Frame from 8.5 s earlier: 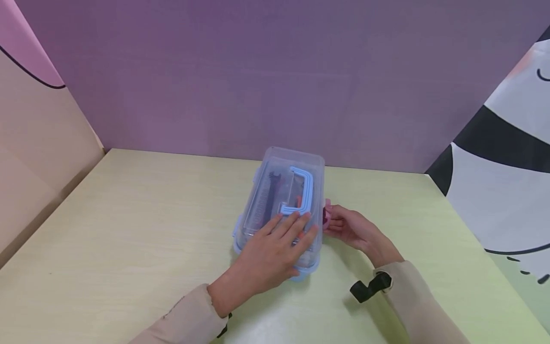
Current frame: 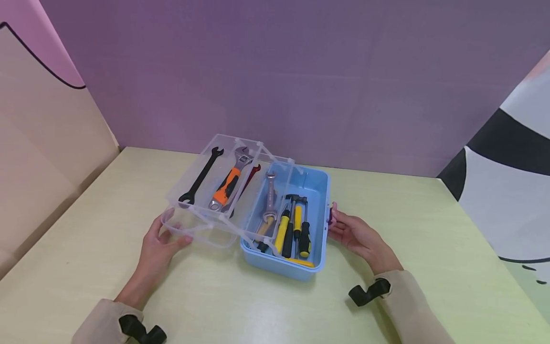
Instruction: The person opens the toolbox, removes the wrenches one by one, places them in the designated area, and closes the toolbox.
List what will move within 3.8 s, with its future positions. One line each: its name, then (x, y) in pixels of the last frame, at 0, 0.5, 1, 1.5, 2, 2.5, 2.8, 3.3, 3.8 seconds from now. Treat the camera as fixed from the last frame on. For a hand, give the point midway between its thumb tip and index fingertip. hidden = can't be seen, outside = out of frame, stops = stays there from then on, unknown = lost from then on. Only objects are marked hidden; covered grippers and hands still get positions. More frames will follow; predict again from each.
right hand: (337, 212) (337, 211) (337, 212) (339, 208) (339, 181) (319, 170) (308, 168) (290, 170) (282, 175)

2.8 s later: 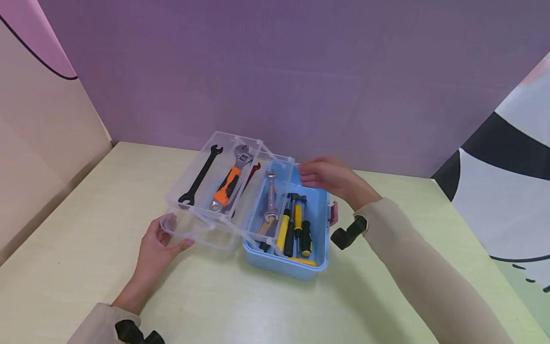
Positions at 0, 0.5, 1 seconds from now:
right hand: (309, 168) (291, 169) (283, 174)

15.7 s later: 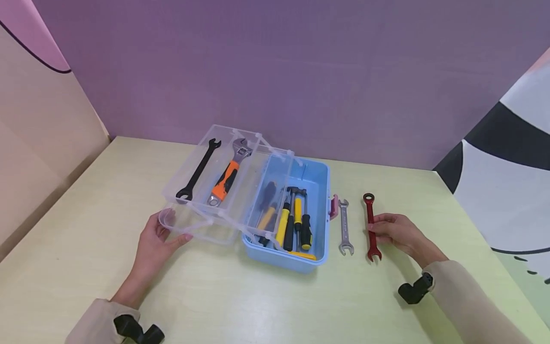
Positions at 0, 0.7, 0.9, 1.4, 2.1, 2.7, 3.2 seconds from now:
right hand: (373, 222) (372, 225) (373, 227) (374, 228) (376, 218) (365, 200) (348, 186)

